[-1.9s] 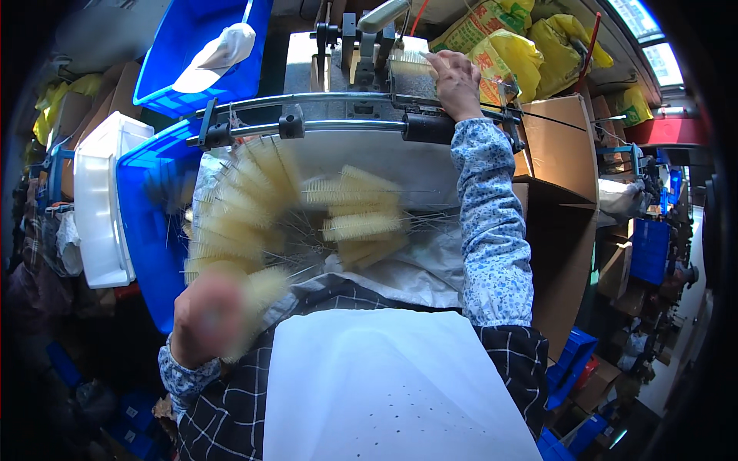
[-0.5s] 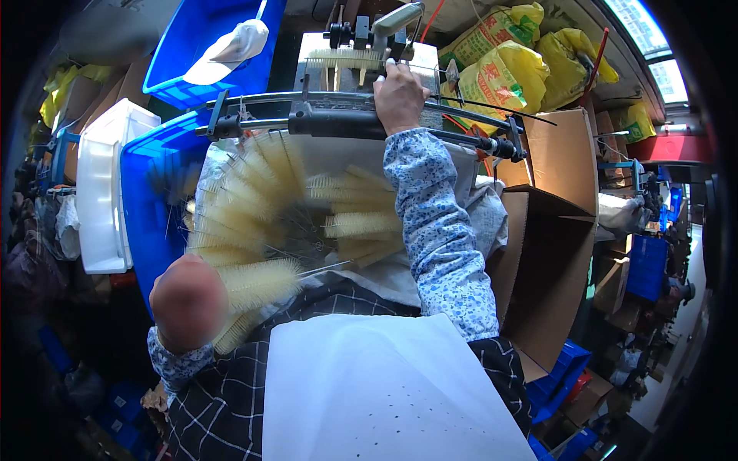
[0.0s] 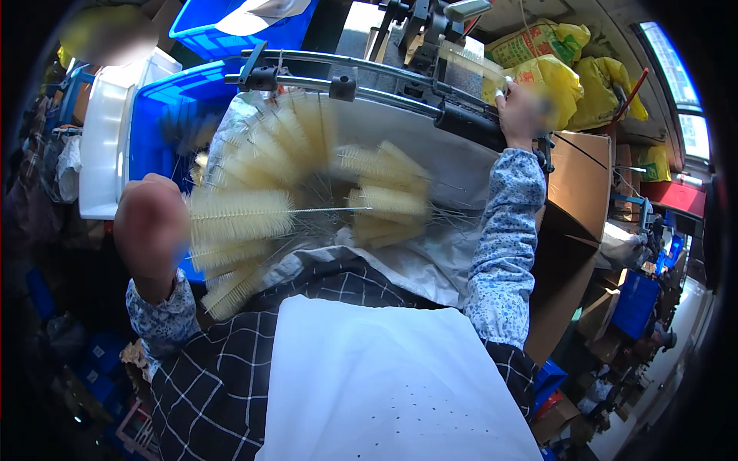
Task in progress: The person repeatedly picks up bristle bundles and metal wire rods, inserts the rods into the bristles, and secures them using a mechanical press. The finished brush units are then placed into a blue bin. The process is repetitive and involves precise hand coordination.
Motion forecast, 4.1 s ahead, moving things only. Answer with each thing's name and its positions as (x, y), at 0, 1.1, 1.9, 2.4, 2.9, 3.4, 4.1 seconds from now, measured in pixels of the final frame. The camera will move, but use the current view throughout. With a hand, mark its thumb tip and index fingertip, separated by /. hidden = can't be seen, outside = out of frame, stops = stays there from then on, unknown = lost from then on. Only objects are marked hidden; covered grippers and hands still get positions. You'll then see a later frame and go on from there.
sliding carriage with black grip: (468, 119) (479, 126) (479, 126) (484, 126) (473, 120) (451, 109) (461, 116)
yellow wire bottle brush: (473, 67) (423, 166) stops
yellow wire bottle brush: (238, 216) (434, 90) (468, 71) (479, 70) (467, 61) (444, 48) (456, 55)
yellow wire bottle brush: hidden (256, 222) (257, 214) (251, 214) (266, 215) (273, 219) (258, 204)
left hand: (176, 224)/(165, 204) (259, 191)/(258, 133) (220, 221)/(223, 192) (201, 230)/(201, 195) (213, 229)/(214, 193) (219, 234)/(219, 196) (200, 220)/(196, 178)
right hand: (498, 91)/(503, 82) (459, 125)/(455, 99) (492, 80)/(482, 62) (505, 87)/(510, 70) (501, 92)/(510, 82) (482, 80)/(490, 72) (493, 87)/(501, 77)

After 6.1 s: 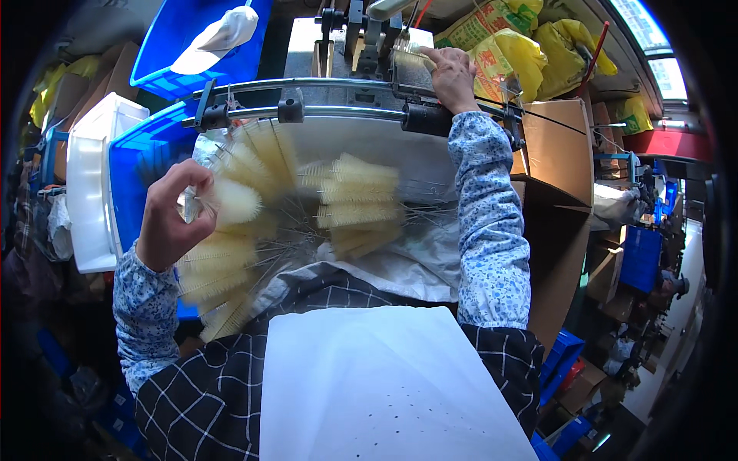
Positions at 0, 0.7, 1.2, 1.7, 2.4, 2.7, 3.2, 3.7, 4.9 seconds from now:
sliding carriage with black grip: (429, 114) (429, 114) (406, 95) (412, 101) (409, 108) (402, 108) (386, 103) (370, 100) (447, 116)
yellow wire bottle brush: (414, 62) (414, 57) (389, 54) (391, 60) (402, 53) (397, 51) (381, 50) (363, 44) (449, 61)
yellow wire bottle brush: (228, 202) (277, 206) hidden hidden hidden hidden hidden hidden (254, 220)
left hand: (211, 208)/(207, 188) (288, 190)/(304, 136) (497, 159)/(523, 110) (500, 149)/(520, 112) (515, 169)/(515, 114) (524, 163)/(510, 115) (518, 157)/(504, 106) (512, 149)/(492, 102) (249, 239)/(245, 207)
right hand: (434, 65)/(420, 51) (430, 62)/(420, 51) (419, 69)/(407, 53) (429, 65)/(434, 41) (443, 83)/(453, 68) (436, 82)/(446, 66) (420, 74)/(430, 58) (410, 74)/(418, 58) (489, 81)/(488, 77)

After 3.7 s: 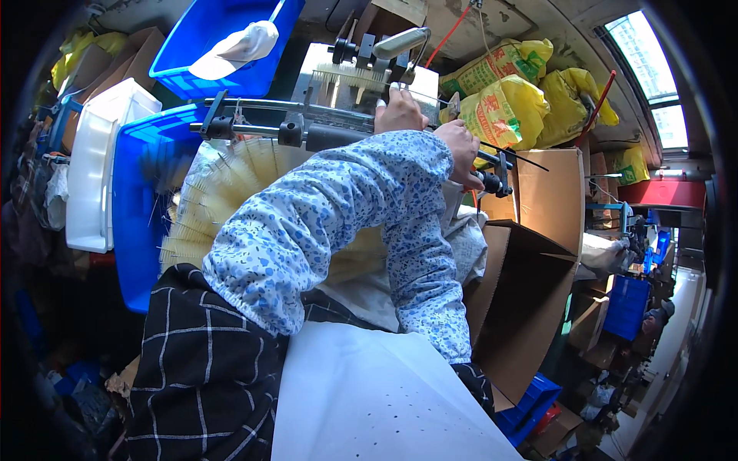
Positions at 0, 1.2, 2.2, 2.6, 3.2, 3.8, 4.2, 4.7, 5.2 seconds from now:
sliding carriage with black grip: (344, 133) (422, 153) (386, 154) (386, 154) (386, 154) (386, 154) (400, 156) (378, 149) (325, 134)
yellow wire bottle brush: (349, 77) (434, 99) (332, 196) stops
yellow wire bottle brush: hidden (221, 229) (315, 171) (390, 104) (390, 103) (393, 96) (408, 99) (384, 90) (341, 76)
yellow wire bottle brush: hidden hidden hidden (214, 215) (204, 216) (177, 217) (189, 217) (176, 222) (193, 223)
left hand: (479, 191)/(467, 142) (216, 244)/(216, 216) (201, 242)/(204, 193) (205, 231)/(212, 203) (184, 210)/(183, 199) (150, 216)/(143, 200) (164, 215)/(155, 196) (151, 220)/(142, 201) (166, 221)/(156, 198)
right hand: (386, 110)/(397, 95) (466, 122)/(466, 117) (336, 183)/(328, 163) (410, 112)/(401, 97) (409, 114)/(399, 97) (415, 105)/(404, 89) (436, 124)/(447, 110) (416, 116)/(426, 103) (374, 102)/(385, 87)

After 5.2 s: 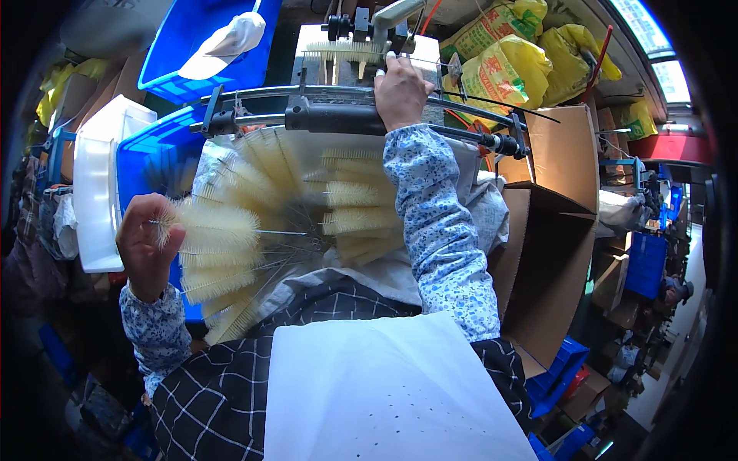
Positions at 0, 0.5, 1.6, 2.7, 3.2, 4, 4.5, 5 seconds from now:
sliding carriage with black grip: (337, 113) (416, 122) (424, 127) (424, 127) (434, 125) (370, 116) (376, 117) (444, 125)
yellow wire bottle brush: (343, 52) (405, 61) (363, 180) stops
yellow wire bottle brush: (210, 227) (199, 215) (401, 84) (409, 71) (424, 67) (361, 54) (367, 54) (433, 65)
yellow wire bottle brush: hidden hidden (238, 215) (213, 202) (215, 205) (219, 207) (204, 204) (208, 178)
left hand: (180, 230)/(165, 208) (160, 215)/(152, 199) (242, 198)/(241, 149) (174, 204)/(169, 190) (180, 209)/(174, 196) (177, 215)/(170, 199) (164, 212)/(154, 196) (151, 173)/(145, 155)
right hand: (382, 74)/(390, 58) (440, 85)/(446, 73) (409, 108)/(407, 89) (431, 73)/(416, 62) (456, 92)/(469, 74) (399, 76)/(407, 65) (404, 78)/(411, 66) (486, 82)/(486, 73)

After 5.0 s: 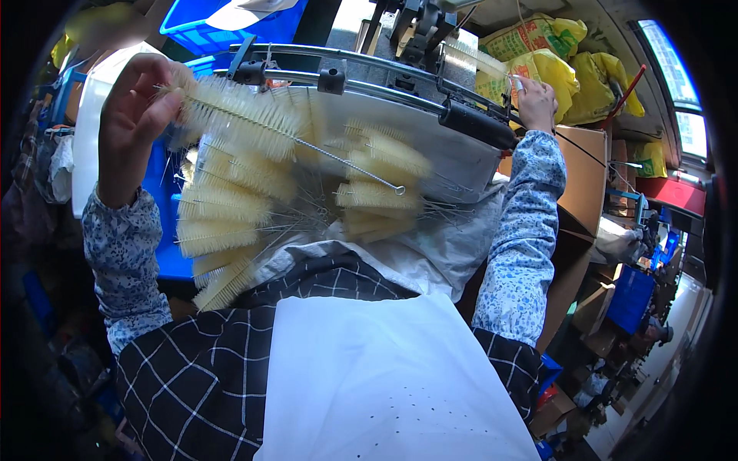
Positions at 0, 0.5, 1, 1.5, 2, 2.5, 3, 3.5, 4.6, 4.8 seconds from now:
sliding carriage with black grip: (476, 120) (473, 116) (473, 116) (473, 116) (472, 116) (462, 110) (425, 93) (420, 95) (479, 116) (479, 116)
yellow wire bottle brush: (475, 60) (453, 92) (407, 157) (407, 157) (407, 157) (407, 157) (407, 157) (407, 157) hidden hidden
yellow wire bottle brush: (240, 116) (396, 138) (462, 64) (458, 64) (464, 59) (456, 51) (420, 32) (417, 35) (409, 113) (407, 130)
yellow wire bottle brush: hidden hidden (265, 178) (272, 182) (234, 151) (237, 146) (238, 141) (225, 136) (392, 128) (459, 69)
left hand: (171, 99)/(168, 76) (357, 131)/(356, 110) (244, 193)/(254, 156) (247, 190)/(254, 169) (198, 173)/(197, 134) (200, 169)/(204, 123) (197, 167)/(199, 117) (178, 159)/(179, 114) (372, 127)/(375, 105) (283, 136)/(290, 97)
right hand: (525, 88)/(525, 79) (448, 157)/(428, 137) (478, 79)/(476, 66) (474, 75)/(472, 63) (488, 77)/(488, 56) (489, 82)/(497, 72) (457, 64)/(464, 55) (453, 64)/(462, 55) (404, 154)/(396, 131) (463, 93)/(463, 77)

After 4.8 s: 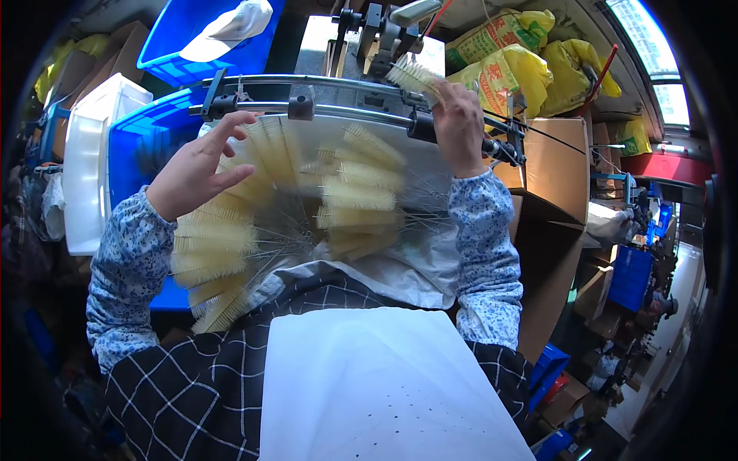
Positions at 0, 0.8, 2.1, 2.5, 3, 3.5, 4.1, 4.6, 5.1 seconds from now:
sliding carriage with black grip: (437, 123) (437, 123) (421, 120) (380, 109) (385, 112) (446, 123) (434, 122) stops
yellow wire bottle brush: (416, 78) (418, 69) (414, 59) (374, 48) (380, 50) (440, 63) (400, 100) (355, 147) (355, 147)
yellow wire bottle brush: (240, 187) (219, 171) (219, 172) (210, 176) (199, 174) (221, 156) (346, 172) (421, 69) (418, 71)
left hand: (251, 168)/(253, 130) (193, 166)/(190, 151) (179, 174)/(177, 149) (170, 179)/(167, 154) (155, 175)/(151, 149) (159, 147)/(166, 117) (316, 178)/(314, 151) (201, 203)/(200, 182) (195, 205)/(203, 179)
right hand: (423, 101)/(421, 85) (434, 83)/(432, 71) (448, 85)/(454, 74) (411, 74)/(418, 63) (417, 75)/(425, 63) (489, 84)/(490, 75) (364, 177)/(355, 152) (436, 78)/(436, 68) (430, 79)/(432, 70)

